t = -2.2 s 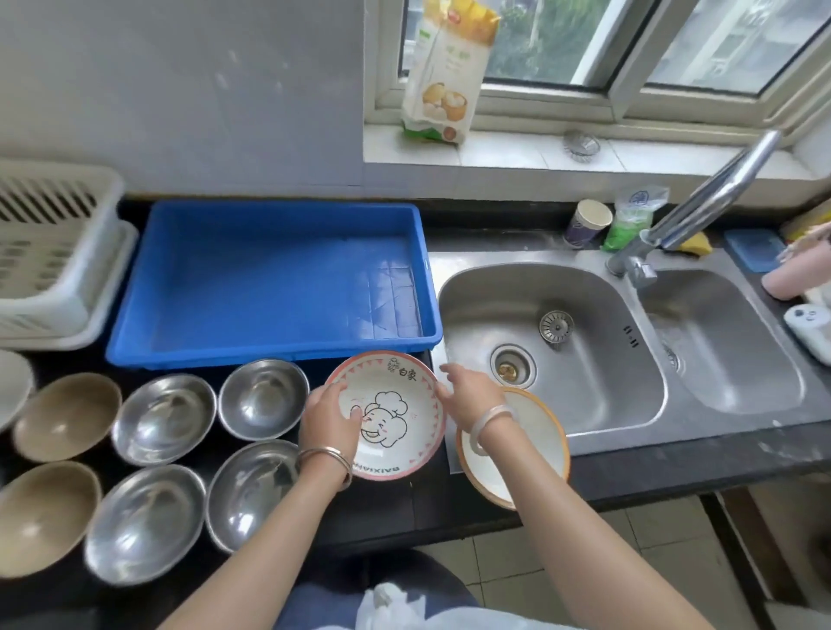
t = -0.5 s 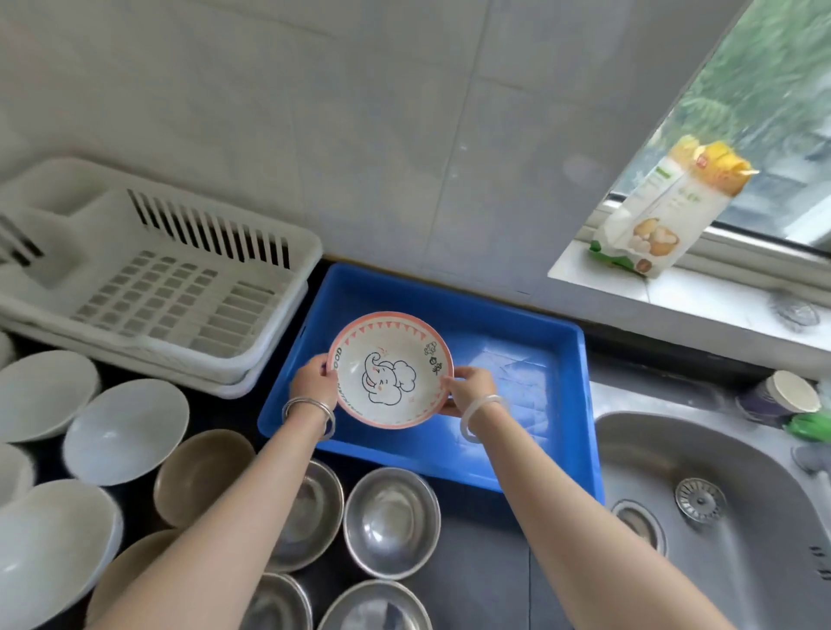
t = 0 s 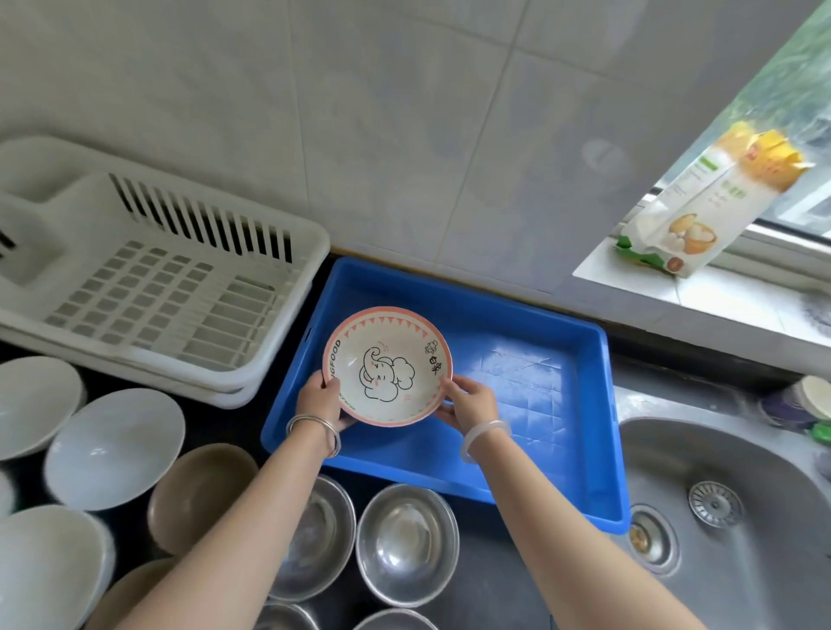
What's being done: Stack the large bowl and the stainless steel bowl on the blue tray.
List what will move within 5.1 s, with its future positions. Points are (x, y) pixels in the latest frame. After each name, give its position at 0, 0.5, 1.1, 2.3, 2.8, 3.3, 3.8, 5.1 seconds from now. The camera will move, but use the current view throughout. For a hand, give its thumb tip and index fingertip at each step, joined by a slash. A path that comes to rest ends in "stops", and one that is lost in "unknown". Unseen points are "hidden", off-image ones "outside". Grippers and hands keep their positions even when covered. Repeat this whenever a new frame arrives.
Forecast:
pink-rimmed elephant bowl: (387, 366) (382, 334) (384, 332) (384, 342) stops
orange-rimmed cream bowl: hidden hidden hidden outside (591, 515) (414, 330) (388, 321) (388, 327)
left hand: (337, 383)/(344, 370) (343, 357)/(347, 348) (359, 379)/(354, 357) outside (522, 484)/(522, 474) (351, 329)/(358, 310) (333, 323)/(341, 310) (362, 614)/(362, 580)
right hand: (441, 382)/(437, 378) (431, 357)/(426, 355) (436, 360)/(430, 354) outside (658, 530)/(646, 512) (471, 336)/(458, 328) (445, 331)/(427, 321) (460, 541)/(453, 533)

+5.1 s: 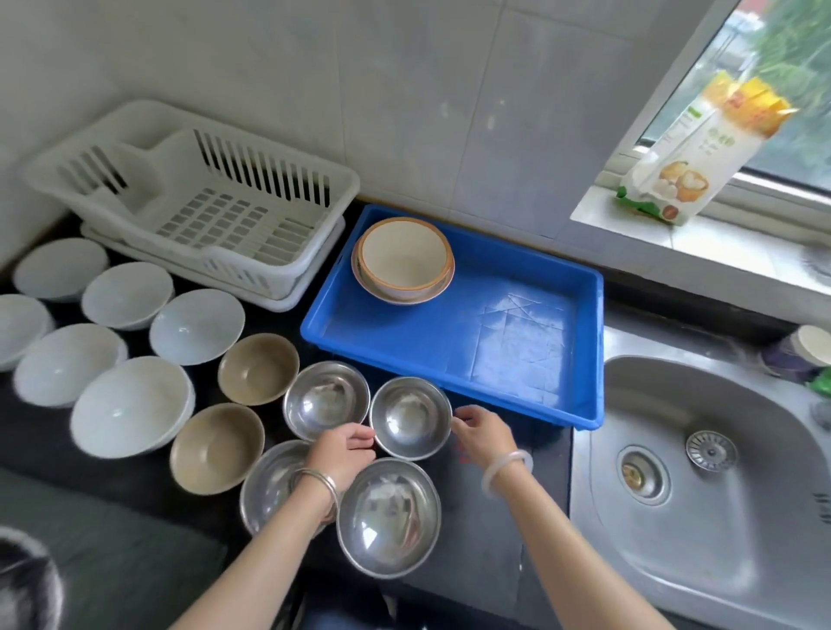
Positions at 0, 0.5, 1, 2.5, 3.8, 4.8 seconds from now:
stainless steel bowl: (410, 417) (427, 420) (454, 455) (500, 314) (489, 274) (488, 275)
stainless steel bowl: (388, 517) (393, 516) (434, 462) (498, 324) (488, 282) (487, 283)
left hand: (370, 456)/(372, 438) (370, 469)/(384, 461) (400, 438)/(404, 429) (468, 311)/(470, 304) (465, 289)/(465, 290) (291, 446)/(293, 425)
right hand: (452, 421)/(448, 418) (464, 438)/(453, 439) (496, 454)/(493, 461) (532, 320)/(524, 321) (522, 284)/(512, 289) (361, 404)/(366, 398)

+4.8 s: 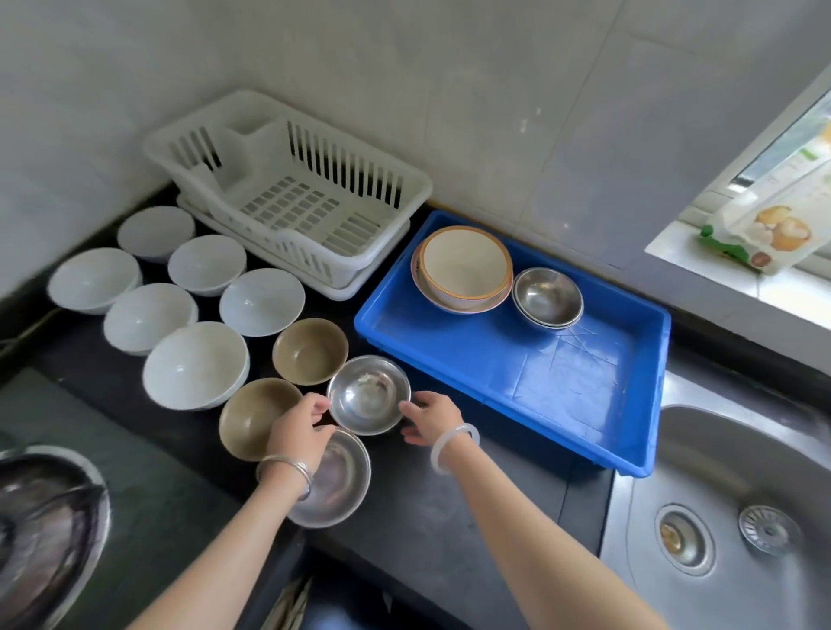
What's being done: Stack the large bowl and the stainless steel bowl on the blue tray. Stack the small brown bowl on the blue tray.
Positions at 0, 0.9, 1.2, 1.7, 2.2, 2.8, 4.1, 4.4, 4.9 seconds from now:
stainless steel bowl: (369, 395) (419, 424) (420, 425) (412, 428) (447, 381) (560, 296) (551, 294) stops
stainless steel bowl: (325, 477) (365, 443) (403, 422) (411, 424) (448, 376) (561, 292) (553, 291) stops
left hand: (329, 430)/(333, 410) (335, 403)/(351, 399) (362, 399)/(374, 393) (372, 414)/(375, 399) (410, 361)/(411, 351) (527, 294)/(531, 285) (511, 312)/(509, 297) (427, 356)/(425, 341) (256, 449)/(232, 423)
right hand: (400, 403)/(405, 398) (449, 434)/(440, 430) (453, 432)/(444, 425) (448, 423)/(444, 418) (487, 380)/(477, 384) (597, 300)/(585, 301) (600, 306)/(585, 303) (505, 347)/(490, 346) (349, 359)/(354, 353)

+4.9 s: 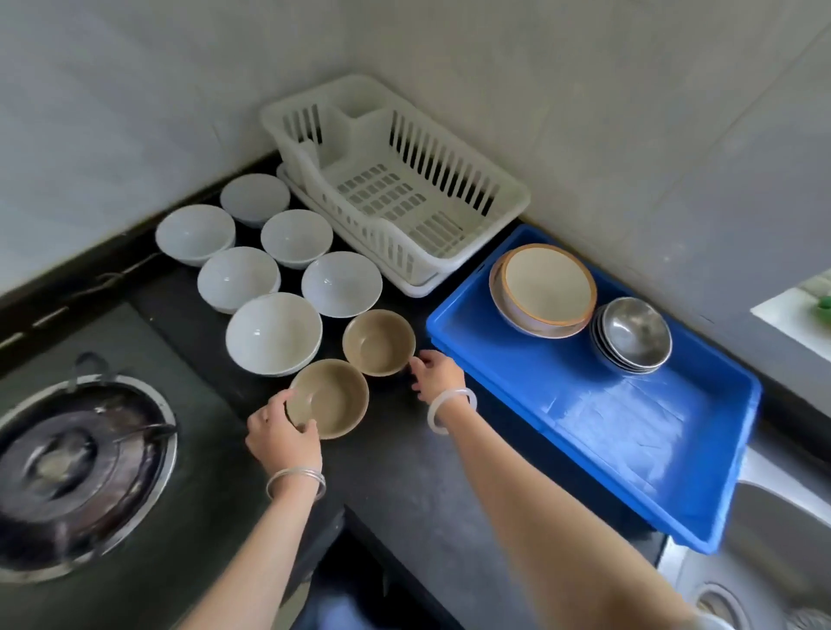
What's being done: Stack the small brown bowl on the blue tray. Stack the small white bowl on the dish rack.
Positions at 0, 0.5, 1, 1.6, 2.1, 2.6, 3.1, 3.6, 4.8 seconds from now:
small brown bowl: (379, 342) (382, 342) (345, 404) (388, 379) (624, 387) (687, 399) (686, 384) (692, 382) (686, 382)
small brown bowl: (327, 399) (339, 404) (345, 409) (387, 384) (628, 391) (701, 402) (708, 387) (721, 385) (647, 369)
left hand: (314, 428)/(295, 397) (306, 416)/(308, 397) (305, 403)/(312, 399) (347, 374)/(353, 367) (586, 368)/(584, 365) (656, 402)/(664, 391) (662, 393)/(668, 379) (664, 394)/(658, 382) (251, 364)/(223, 335)
right hand: (412, 358)/(416, 352) (414, 354)/(407, 346) (382, 393)/(382, 392) (424, 380)/(424, 366) (652, 418)/(643, 404) (705, 439)/(686, 429) (697, 419)/(693, 407) (711, 419)/(702, 406) (366, 305)/(363, 301)

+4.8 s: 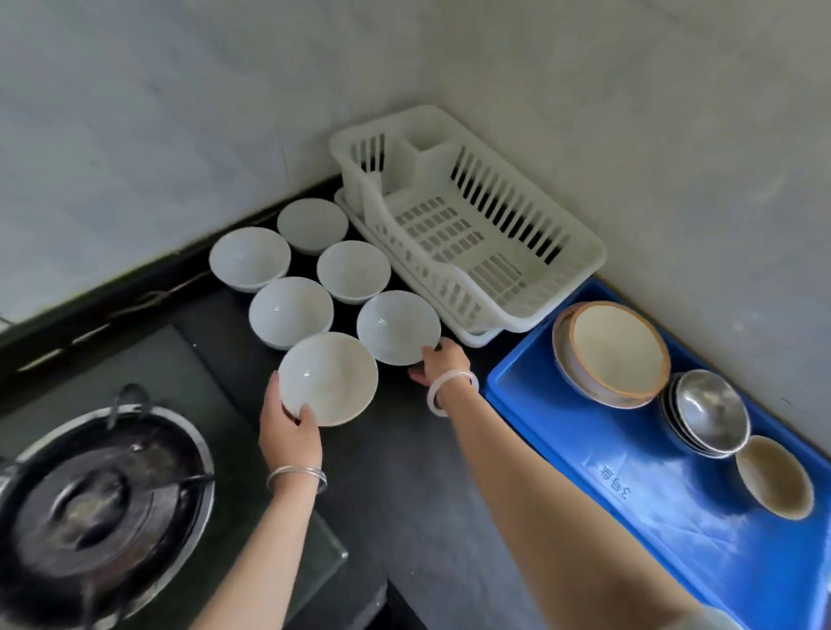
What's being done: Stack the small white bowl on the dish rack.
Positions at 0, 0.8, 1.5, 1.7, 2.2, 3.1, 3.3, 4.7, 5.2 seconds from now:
white ceramic bowl: (327, 378) (322, 384) (328, 383) (330, 379) (418, 224) (449, 202) stops
white ceramic bowl: (399, 327) (336, 365) (329, 378) (332, 374) (418, 218) (449, 195) stops
white ceramic bowl: (353, 270) (353, 270) (353, 270) (353, 270) (353, 270) (353, 270) (353, 270) (353, 268) (319, 258)
left hand: (303, 409)/(277, 374) (280, 391)/(282, 372) (289, 397)/(284, 373) (289, 390)/(284, 368) (372, 219)/(369, 205) (418, 194)/(422, 189) (418, 196)/(424, 190) (264, 335)/(245, 311) (257, 330)/(254, 312)
right hand: (424, 352)/(420, 345) (382, 363)/(375, 366) (365, 379)/(360, 368) (368, 375)/(361, 363) (457, 231)/(449, 221) (477, 206)/(472, 206) (476, 202)/(473, 206) (377, 288)/(378, 292) (361, 273)/(352, 269)

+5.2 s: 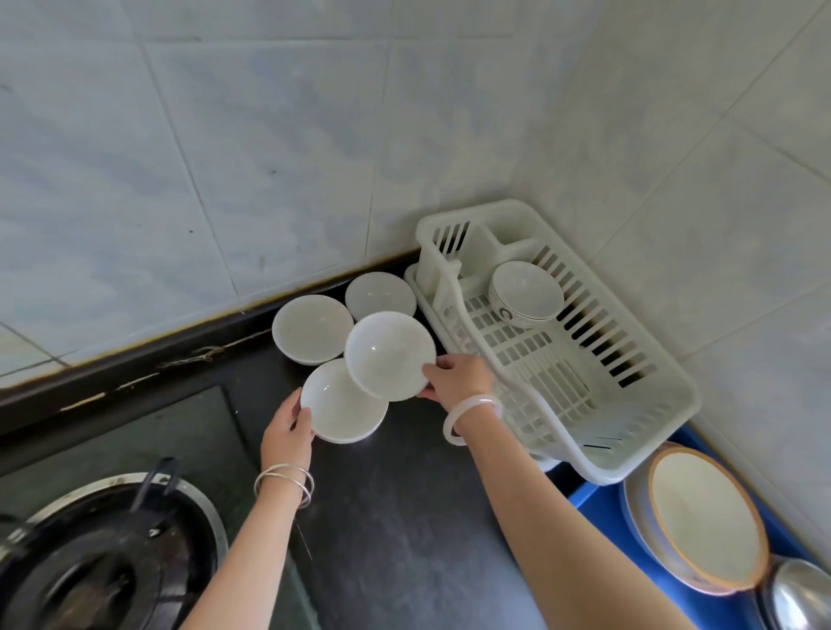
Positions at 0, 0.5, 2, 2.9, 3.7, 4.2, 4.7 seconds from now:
white ceramic bowl: (343, 401) (348, 406) (595, 364) (590, 379) stops
white ceramic bowl: (390, 355) (347, 395) (599, 353) (593, 369) stops
white ceramic bowl: (380, 296) (380, 296) (380, 296) (380, 296) (380, 296) (381, 301) (358, 283)
left hand: (306, 412)/(305, 388) (312, 407)/(309, 390) (565, 354)/(569, 341) (563, 371)/(566, 361) (399, 330)/(394, 319) (297, 357)/(272, 329) (294, 355)/(279, 331)
right hand: (427, 372)/(420, 369) (389, 393)/(386, 398) (639, 313)/(621, 351) (623, 354)/(623, 371) (475, 332)/(463, 318) (398, 320)/(398, 324) (393, 300)/(387, 297)

